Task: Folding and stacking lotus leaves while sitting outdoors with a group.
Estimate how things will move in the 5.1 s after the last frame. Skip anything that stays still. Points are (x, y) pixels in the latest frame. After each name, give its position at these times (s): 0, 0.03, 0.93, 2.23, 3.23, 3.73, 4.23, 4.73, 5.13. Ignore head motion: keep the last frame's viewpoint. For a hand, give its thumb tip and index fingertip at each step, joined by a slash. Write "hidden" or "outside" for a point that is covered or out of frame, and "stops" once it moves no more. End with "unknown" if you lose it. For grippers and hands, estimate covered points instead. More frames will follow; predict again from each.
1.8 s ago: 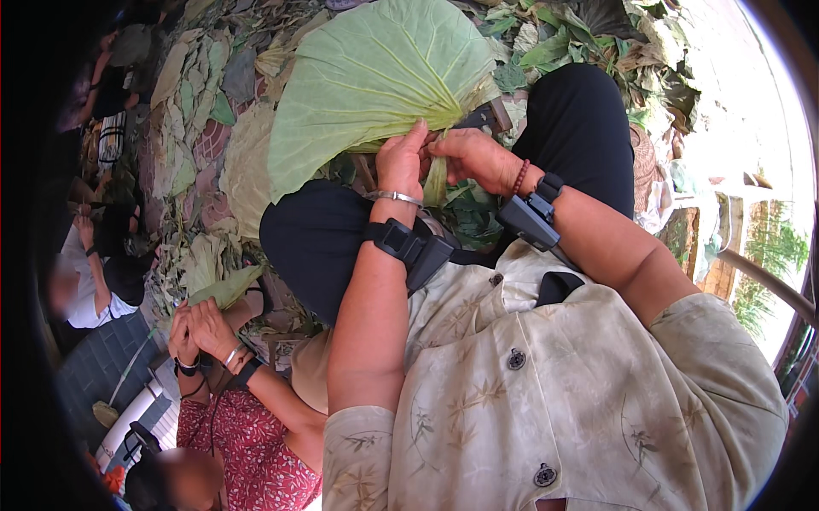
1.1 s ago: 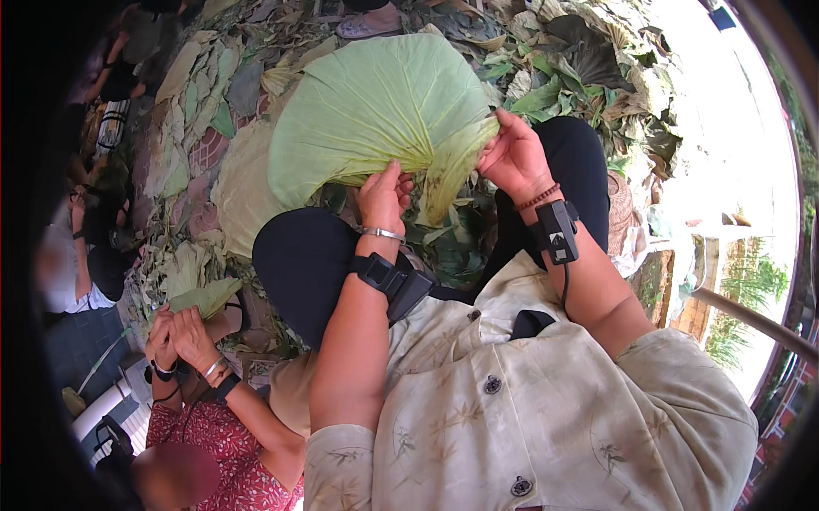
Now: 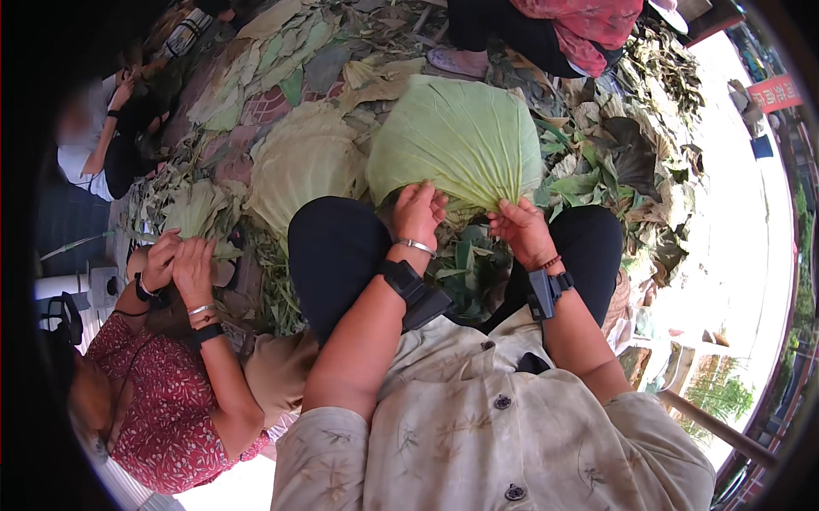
large green lotus leaf: (457, 141) (457, 141) (456, 141) (467, 149) (461, 159) (455, 161) (460, 160) stops
left hand: (430, 182)/(428, 188) (429, 182)/(428, 187) (392, 166)/(388, 169) (448, 207)/(447, 205) (436, 204)/(432, 193) (445, 211)/(443, 203) (440, 201)/(436, 197) (460, 209)/(458, 212) (470, 221)/(466, 220)
right hand: (505, 203)/(500, 202) (506, 202)/(501, 201) (521, 202)/(514, 198) (509, 198)/(494, 209) (506, 196)/(506, 188) (499, 205)/(499, 195) (511, 195)/(512, 188) (505, 212)/(492, 207) (494, 224)/(486, 219)

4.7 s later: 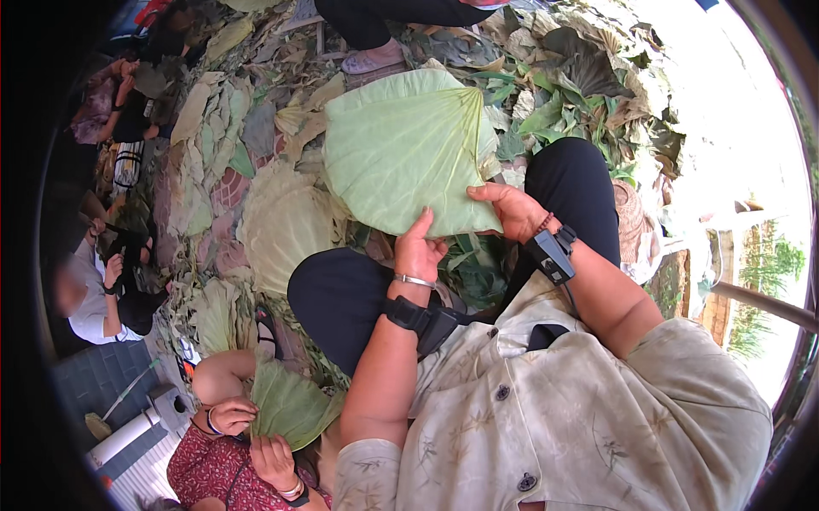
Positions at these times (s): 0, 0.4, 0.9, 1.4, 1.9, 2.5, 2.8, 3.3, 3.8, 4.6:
left hand: (428, 207)/(430, 209) (442, 215)/(440, 214) (438, 212)/(438, 213) (435, 216)/(434, 219) (442, 219)/(444, 226) (434, 215)/(439, 222) (438, 210)/(441, 214) (440, 205)/(438, 209) (428, 206)/(425, 207) (421, 205)/(421, 204)
right hand: (470, 192)/(458, 191) (466, 207)/(459, 204) (454, 227)/(450, 230) (451, 227)/(449, 231) (452, 226)/(452, 235) (460, 223)/(456, 232) (462, 211)/(452, 208) (464, 213)/(458, 209) (467, 210)/(459, 204) (460, 189)/(453, 195)

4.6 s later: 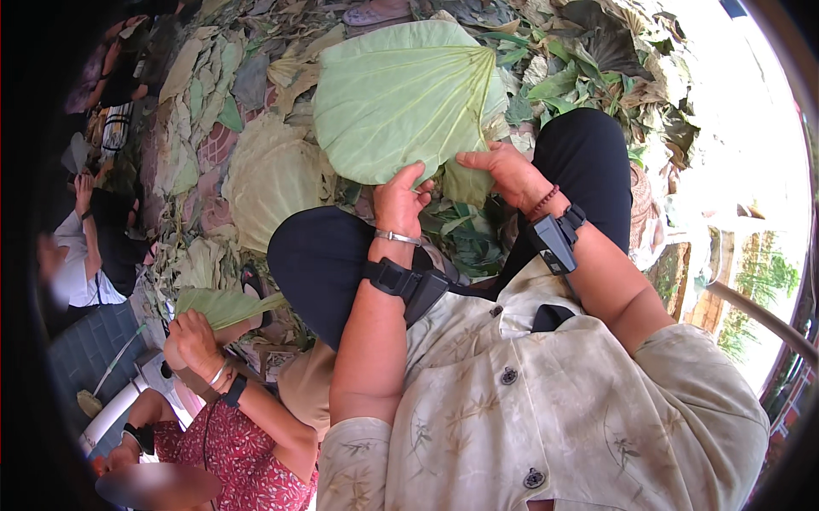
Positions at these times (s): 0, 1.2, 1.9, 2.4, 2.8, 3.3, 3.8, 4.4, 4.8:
large green lotus leaf: (402, 106) (400, 109) (393, 112) (391, 114) (389, 120) (384, 129) (374, 130) (364, 131) (378, 128)
left hand: (419, 163)/(418, 162) (405, 165)/(402, 166) (364, 165)/(362, 165) (365, 166)/(364, 166) (435, 158)/(440, 167) (415, 147)/(423, 160) (389, 146)/(396, 156) (376, 150)/(381, 159) (395, 148)/(411, 162)
right hand: (464, 148)/(455, 155) (473, 148)/(471, 145) (489, 140)/(487, 137) (460, 141)/(465, 151) (454, 139)/(461, 149) (449, 159)/(459, 168) (472, 159)/(477, 162) (460, 150)/(465, 152) (462, 137)/(465, 150)

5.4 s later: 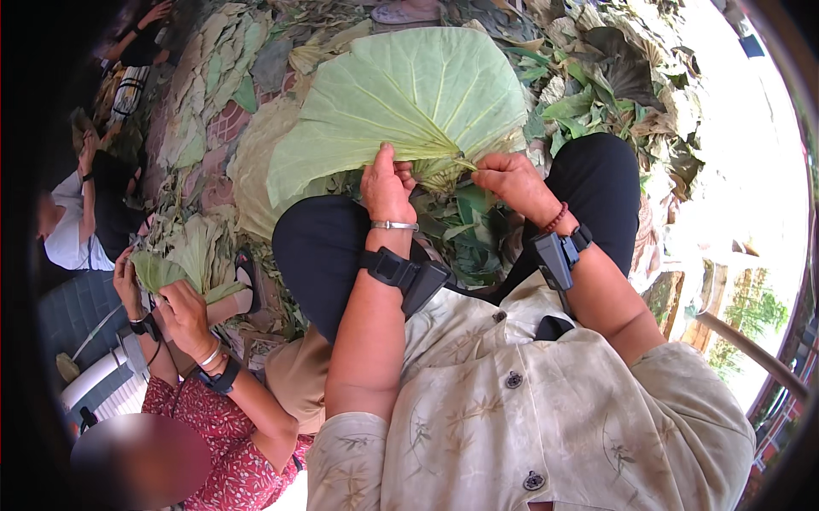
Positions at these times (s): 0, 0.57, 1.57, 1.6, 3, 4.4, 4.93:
large green lotus leaf: (390, 109) (390, 105) (413, 110) (417, 110) (443, 98) (444, 96) (437, 95)
left hand: (387, 143)/(393, 156) (375, 139)/(386, 148) (433, 175)/(436, 146) (434, 173)/(438, 144) (468, 170)/(464, 168) (462, 168)/(457, 153) (447, 162)/(447, 157)
right hand: (477, 178)/(482, 185) (503, 168)/(505, 168) (502, 134)/(467, 144) (501, 137)/(472, 138) (478, 164)/(480, 165) (468, 168)/(464, 163) (465, 166)/(463, 169)

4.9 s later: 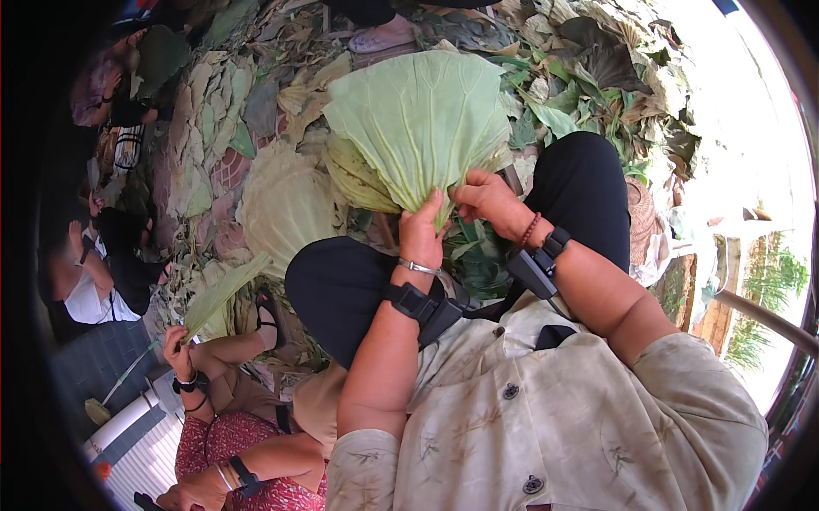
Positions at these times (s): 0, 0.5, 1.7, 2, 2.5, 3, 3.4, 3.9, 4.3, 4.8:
left hand: (438, 190)/(437, 184) (434, 191)/(435, 185) (441, 197)/(445, 202) (440, 201)/(444, 205) (435, 206)/(438, 212) (427, 207)/(431, 217) (430, 208)/(433, 219) (429, 213)/(430, 222) (427, 217)/(428, 226) (422, 230)/(422, 238)
right hand: (455, 191)/(455, 194) (456, 198)/(463, 199) (457, 182)/(464, 191) (456, 180)/(464, 188) (460, 170)/(459, 178) (471, 149)/(469, 152) (456, 172)/(466, 175) (462, 164)/(461, 161) (471, 155)/(469, 153) (474, 154)/(474, 153)

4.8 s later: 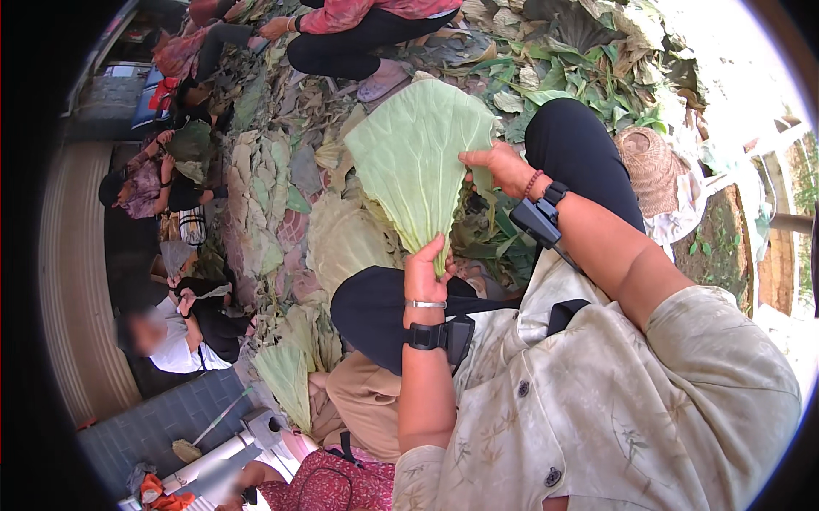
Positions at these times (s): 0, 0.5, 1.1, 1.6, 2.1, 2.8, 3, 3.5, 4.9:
large green lotus leaf: (418, 156) (411, 163) (293, 274) (319, 222) (405, 170) (419, 155) (421, 149) (425, 151) (405, 160)
left hand: (438, 235)/(442, 242) (429, 252)/(433, 259) (307, 329)/(328, 335) (359, 261)/(361, 246) (461, 208)/(466, 206) (399, 228)/(399, 219) (293, 285)/(293, 262) unknown
right hand: (466, 160)/(467, 159) (466, 158)/(464, 156) (483, 123)/(478, 134) (557, 66)/(538, 73) (464, 194)/(459, 196) (471, 194)/(468, 197) (475, 192)/(470, 194) (482, 192)/(471, 194) (465, 186)/(450, 185)

